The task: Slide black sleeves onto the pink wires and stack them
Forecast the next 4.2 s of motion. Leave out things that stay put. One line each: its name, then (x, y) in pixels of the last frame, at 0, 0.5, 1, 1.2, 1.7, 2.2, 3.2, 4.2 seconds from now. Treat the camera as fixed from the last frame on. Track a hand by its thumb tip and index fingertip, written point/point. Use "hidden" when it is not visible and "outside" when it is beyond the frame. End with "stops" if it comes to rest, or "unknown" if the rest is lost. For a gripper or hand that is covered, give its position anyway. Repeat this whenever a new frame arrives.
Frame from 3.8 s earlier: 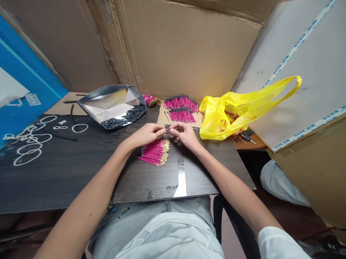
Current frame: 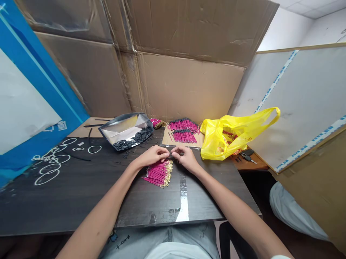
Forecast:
small bunch of pink wires: (169, 153) (170, 150) (171, 150) (171, 150) (172, 148) (175, 147) (193, 135) (192, 136)
left hand: (172, 156)/(166, 162) (172, 153)/(167, 159) (174, 153)/(167, 159) (173, 151)/(168, 157) (173, 149)/(168, 156) (176, 149)/(173, 158) (163, 142)/(164, 147) (161, 145)/(161, 150)
right hand: (172, 154)/(171, 154) (174, 150)/(172, 150) (174, 151)/(174, 149) (175, 148)/(173, 148) (176, 146)/(176, 146) (174, 147)/(175, 149) (195, 134)/(194, 135) (194, 135)/(192, 136)

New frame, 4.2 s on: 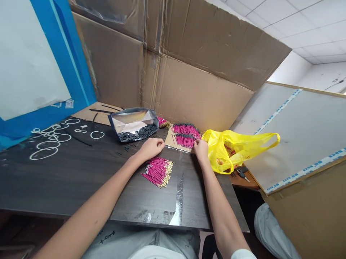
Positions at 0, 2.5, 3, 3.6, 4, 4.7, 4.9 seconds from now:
handful of black sleeves: hidden (149, 141) (183, 154) (183, 154) (181, 154) (175, 154) (175, 153)
right hand: (196, 142)/(194, 143) (149, 142)/(150, 143) (184, 156)/(183, 157) (183, 155)/(183, 153) (182, 154)/(181, 154) (176, 155)/(174, 156) (175, 155)/(173, 156)

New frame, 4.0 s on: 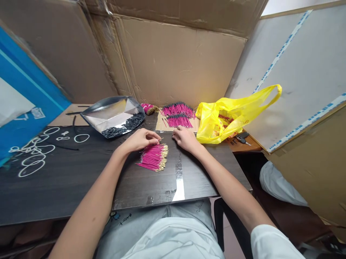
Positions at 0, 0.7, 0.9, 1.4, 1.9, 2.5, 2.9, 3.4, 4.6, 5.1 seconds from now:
handful of black sleeves: (173, 136) (165, 138) (165, 137) (164, 138) (164, 137) (167, 135) (166, 137) stops
left hand: (161, 142)/(161, 142) (162, 142)/(164, 140) (162, 142)/(165, 140) (162, 142)/(166, 136) (164, 141)/(165, 140) (163, 139)/(161, 141) (163, 140)/(161, 143) stops
right hand: (174, 136)/(174, 136) (166, 138)/(165, 140) (165, 139)/(164, 141) (165, 140)/(164, 142) (165, 143)/(163, 145) (169, 137)/(168, 139) (169, 140)/(167, 141) stops

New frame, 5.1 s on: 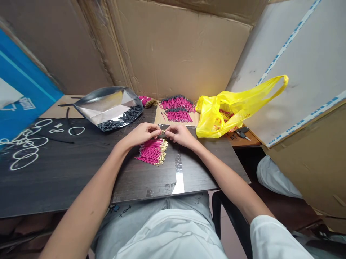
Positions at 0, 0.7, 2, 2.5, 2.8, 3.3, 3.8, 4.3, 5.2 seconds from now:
right hand: (165, 133)/(165, 136) (166, 133)/(165, 135) (169, 132)/(163, 129) (167, 130)/(167, 130) (169, 129)/(165, 125) (169, 130)/(164, 126) (169, 130)/(163, 127) (169, 128)/(165, 124) (166, 127)/(167, 128)

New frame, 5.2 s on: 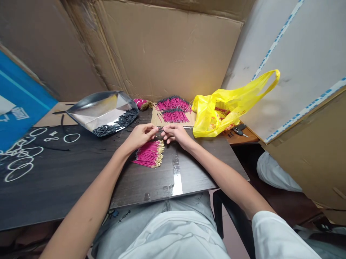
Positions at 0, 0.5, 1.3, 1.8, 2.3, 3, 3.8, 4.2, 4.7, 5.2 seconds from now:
right hand: (162, 130)/(163, 130) (162, 133)/(165, 133) (164, 131)/(163, 127) (164, 130)/(165, 125) (164, 132)/(165, 127) (164, 131)/(163, 128) (164, 131)/(164, 130) (162, 131)/(164, 130) (161, 129)/(166, 134) (162, 130)/(166, 137)

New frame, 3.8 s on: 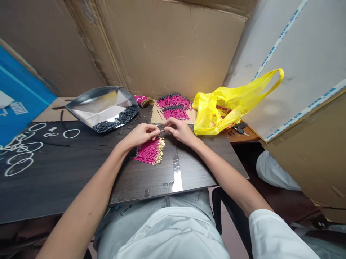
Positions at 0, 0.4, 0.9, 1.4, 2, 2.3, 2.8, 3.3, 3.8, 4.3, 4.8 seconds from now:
right hand: (164, 129)/(165, 127) (163, 127)/(164, 127) (161, 126)/(166, 131) (162, 127)/(167, 134) (175, 131)/(173, 131) (173, 129)/(170, 129) (169, 130)/(167, 132) (169, 131)/(166, 132) (169, 131)/(165, 132) (167, 132)/(163, 133) (163, 129)/(162, 129)

